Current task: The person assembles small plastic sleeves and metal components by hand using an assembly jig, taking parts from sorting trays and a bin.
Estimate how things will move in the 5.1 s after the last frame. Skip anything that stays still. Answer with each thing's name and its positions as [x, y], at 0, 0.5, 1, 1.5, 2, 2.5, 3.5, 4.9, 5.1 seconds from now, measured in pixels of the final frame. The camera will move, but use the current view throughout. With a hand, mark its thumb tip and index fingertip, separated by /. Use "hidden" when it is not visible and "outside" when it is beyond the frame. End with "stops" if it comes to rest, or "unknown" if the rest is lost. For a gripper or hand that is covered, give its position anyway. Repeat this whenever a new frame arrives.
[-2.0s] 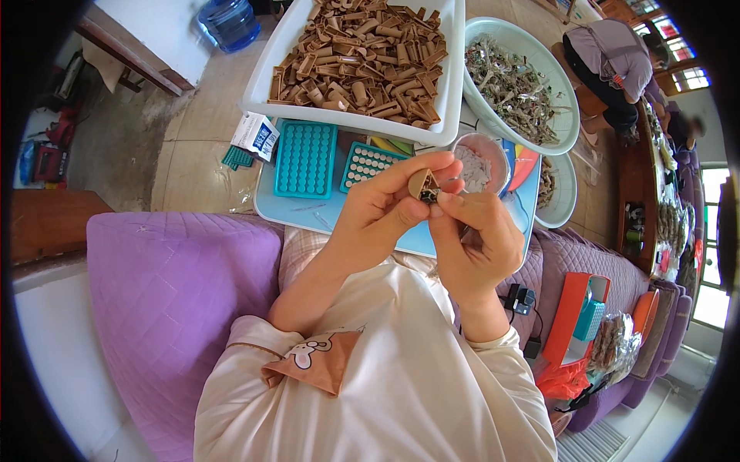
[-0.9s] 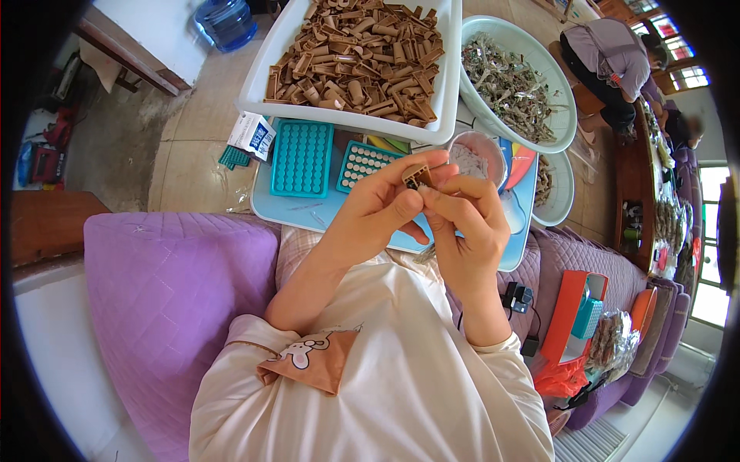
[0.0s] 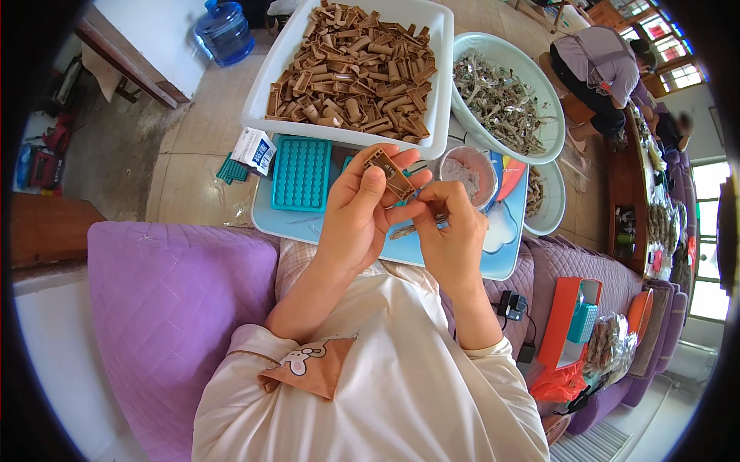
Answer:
brown plastic half sleeve: [390, 173] [384, 176] [383, 225] [337, 200] [343, 209] [354, 211] [357, 215] stops
small metal module with wire bundle: [392, 174] [385, 177] [385, 227] [338, 199] [344, 208] [352, 204] [358, 215] stops
silver button batteries: hidden hidden hidden hidden [401, 208] [355, 202] [368, 208] [370, 208] [363, 213]
left hand: [375, 166]/[394, 146] [378, 174]/[383, 148] [385, 232]/[390, 212] [336, 195]/[342, 179] [340, 199]/[352, 188] [352, 209]/[359, 194] [357, 219]/[367, 205] [359, 218]/[368, 204] [363, 222]/[371, 207]
right hand: [417, 204]/[428, 197] [411, 198]/[422, 166] [387, 235]/[398, 213] [426, 225]/[431, 220] [401, 212]/[409, 200] [363, 209]/[363, 199] [378, 215]/[375, 209] [383, 210]/[389, 198] [371, 218]/[372, 210]

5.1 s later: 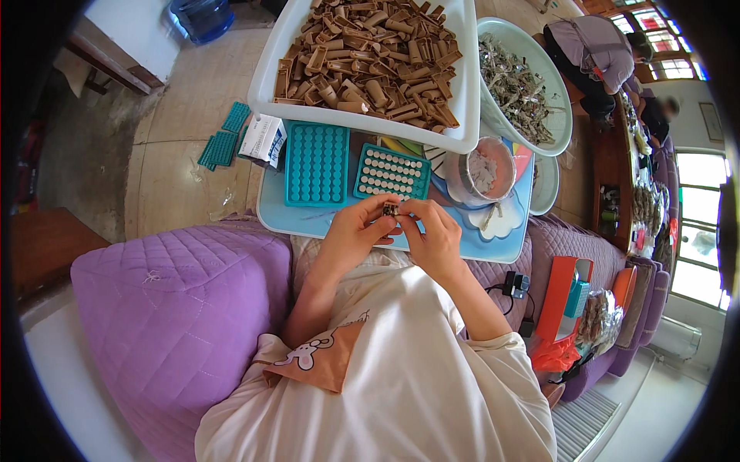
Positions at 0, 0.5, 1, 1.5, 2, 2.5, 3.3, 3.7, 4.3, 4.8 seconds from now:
brown plastic half sleeve: [390, 211] [402, 227] [391, 213] [386, 196] [424, 143] [459, 150] [464, 167] [463, 181] [422, 179] [440, 173]
small metal module with wire bundle: [390, 210] [403, 227] [392, 213] [387, 192] [424, 138] [464, 154] hidden hidden hidden hidden
silver button batteries: [395, 210] [393, 203] [390, 195] [387, 188] [422, 134] hidden hidden hidden hidden hidden
brown plastic half sleeve cover: hidden hidden hidden [482, 106] [473, 128] [474, 160] [469, 173] [467, 184] [426, 179] [444, 171]
left hand: [393, 218]/[398, 201] [409, 235]/[414, 225] [400, 219]/[405, 205] [380, 189]/[390, 174] [419, 141]/[417, 116] [462, 162]/[456, 125] [489, 183]/[477, 152] [477, 185]/[474, 175] [409, 160]/[440, 166] [425, 155]/[451, 157]
right hand: [403, 215]/[407, 207] [413, 226]/[404, 200] [448, 85]/[449, 84] [479, 112]/[485, 98] [481, 141]/[480, 127] [471, 176]/[478, 158] [452, 188]/[468, 178] [440, 201]/[445, 189] [465, 159]/[464, 154] [500, 156]/[496, 151]

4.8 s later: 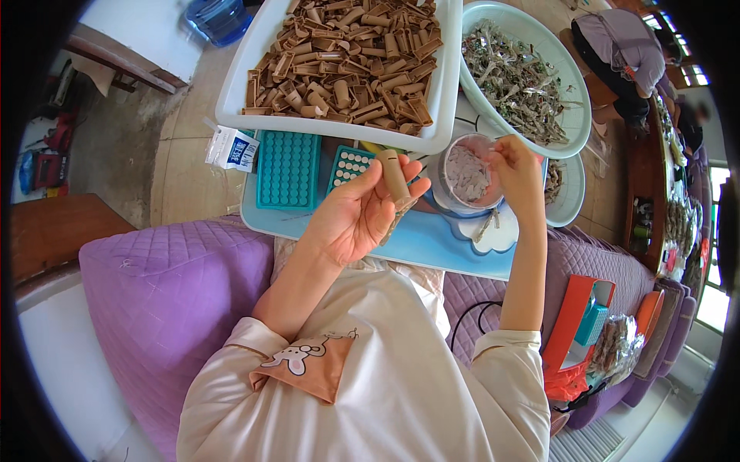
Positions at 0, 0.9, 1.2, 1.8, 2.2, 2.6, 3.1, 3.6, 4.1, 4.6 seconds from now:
brown plastic half sleeve: [390, 178] [415, 202] [421, 203] [423, 214] [424, 215] [441, 235] [593, 191] hidden hidden hidden
brown plastic half sleeve cover: [395, 176] [421, 201] [427, 202] [427, 214] [428, 218] [446, 238] [596, 192] hidden hidden hidden
small clear plastic tab: [482, 156] [432, 189] [438, 192] [433, 201] hidden hidden hidden hidden hidden hidden
small metal module with wire bundle: hidden hidden hidden hidden hidden hidden hidden [535, 78] [627, 39] [559, 71]
left hand: [372, 159]/[404, 159] [415, 185]/[438, 186] [420, 185]/[443, 185] [426, 196]/[438, 198] [425, 229]/[437, 213] [444, 250]/[458, 234] [423, 237]/[431, 196] [378, 231]/[384, 203] [347, 212]/[353, 195] [343, 221]/[349, 210]
right hand: [492, 158]/[488, 151] [442, 195]/[444, 190] [448, 189]/[452, 185] [440, 204]/[442, 198] [442, 233]/[428, 193] [447, 252]/[443, 250] [583, 206]/[588, 199] [538, 71]/[542, 63] [643, 35]/[637, 27] [561, 68]/[562, 64]

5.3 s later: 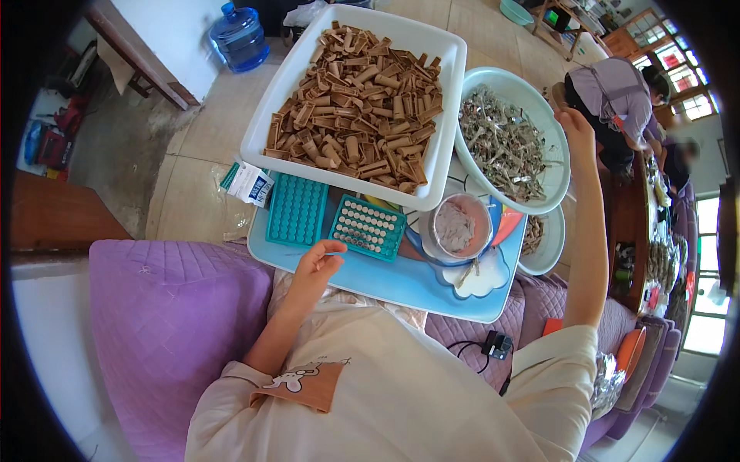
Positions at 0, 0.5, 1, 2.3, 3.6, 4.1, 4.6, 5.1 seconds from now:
small metal module with wire bundle: [553, 109] [384, 262] [378, 238] [405, 242] [384, 247] [375, 253] [368, 232] [369, 234]
left hand: [338, 258]/[343, 248] [381, 271]/[382, 248] [371, 242]/[372, 222] [342, 62]/[336, 60] [380, 264]/[380, 217] [378, 271]/[377, 225] [359, 231]/[368, 205] [358, 232]/[366, 207]
right hand: [565, 111]/[560, 107] [389, 265]/[387, 280] [388, 249]/[385, 232] [414, 252]/[418, 239] [389, 256]/[398, 249] [385, 262]/[388, 256] [390, 254]/[396, 244] [398, 257]/[409, 241]

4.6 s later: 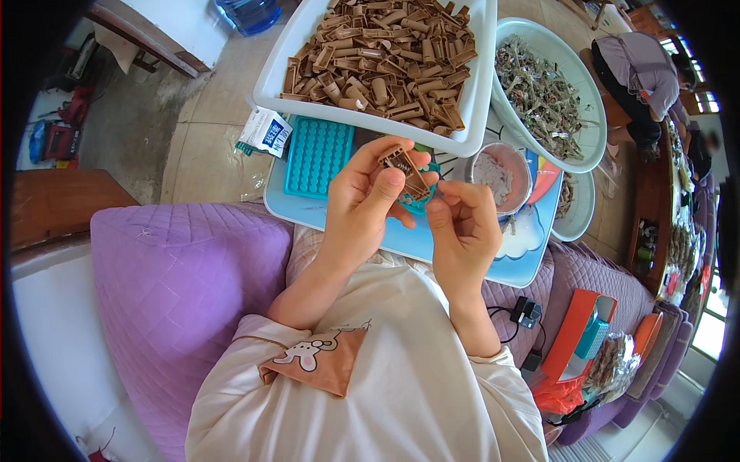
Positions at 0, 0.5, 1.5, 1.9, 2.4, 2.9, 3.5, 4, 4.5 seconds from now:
small metal module with wire bundle: [407, 173] [408, 176] [402, 203] [379, 222] [376, 209] [377, 207] [387, 221] stops
brown plastic half sleeve: [405, 172] [406, 175] [399, 198] [378, 225] [375, 213] [377, 211] [386, 228] stops
silver button batteries: hidden hidden hidden hidden [421, 177] [384, 216] hidden hidden hidden
silver button batteries: hidden hidden hidden hidden hidden hidden hidden [426, 165] [395, 220]
left hand: [398, 169]/[406, 142] [397, 169]/[404, 144] [402, 207]/[403, 184] [381, 221]/[384, 205] [378, 209]/[383, 188] [380, 218]/[381, 190] [387, 218]/[397, 204] [379, 222]/[387, 206] [384, 233]/[389, 208]
right hand: [431, 201]/[439, 189] [440, 204]/[454, 186] [402, 210]/[412, 188] [416, 203]/[427, 193] [429, 180]/[436, 170] [397, 231]/[400, 223] [431, 186]/[434, 175] [432, 169]/[431, 158] [405, 220]/[407, 209]

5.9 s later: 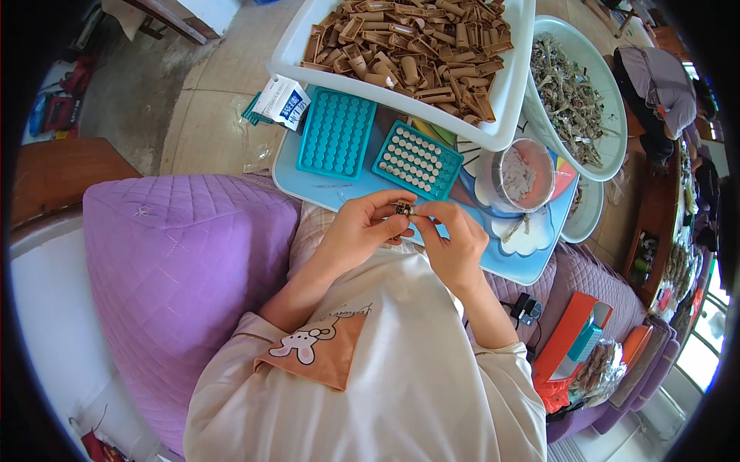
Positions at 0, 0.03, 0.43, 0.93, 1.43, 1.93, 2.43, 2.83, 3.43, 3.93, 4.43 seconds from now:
small metal module with wire bundle: [404, 209] [404, 210] [417, 212] [421, 214] [385, 193] [403, 220] [398, 222] [395, 219] [392, 208] [449, 156] [545, 124]
brown plastic half sleeve: [402, 211] [403, 212] [416, 213] [420, 215] [384, 201] [399, 219] [395, 224] [391, 219] [388, 209] [447, 160] [544, 128]
silver button batteries: [413, 210] [413, 211] [424, 214] hidden hidden hidden hidden hidden hidden [451, 152] [543, 119]
brown plastic half sleeve cover: hidden hidden hidden hidden hidden hidden hidden hidden [495, 100] [573, 139] [578, 146]
left hand: [406, 219]/[412, 200] [406, 220]/[413, 202] [417, 221]/[427, 206] [428, 225]/[435, 212] [391, 193]/[395, 177] [411, 232]/[417, 216] [402, 231]/[408, 215] [399, 228]/[404, 213] [393, 213]/[399, 199] [440, 152]/[451, 132] [544, 126]/[544, 93]
right hand: [421, 213]/[429, 206] [420, 215]/[428, 209] [430, 220]/[438, 217] [433, 221]/[437, 188] [479, 113]/[498, 103] [486, 114]/[495, 103] [481, 111]/[487, 100] [476, 106]/[478, 100] [500, 123]/[503, 117] [562, 146]/[561, 135] [585, 165]/[574, 145]

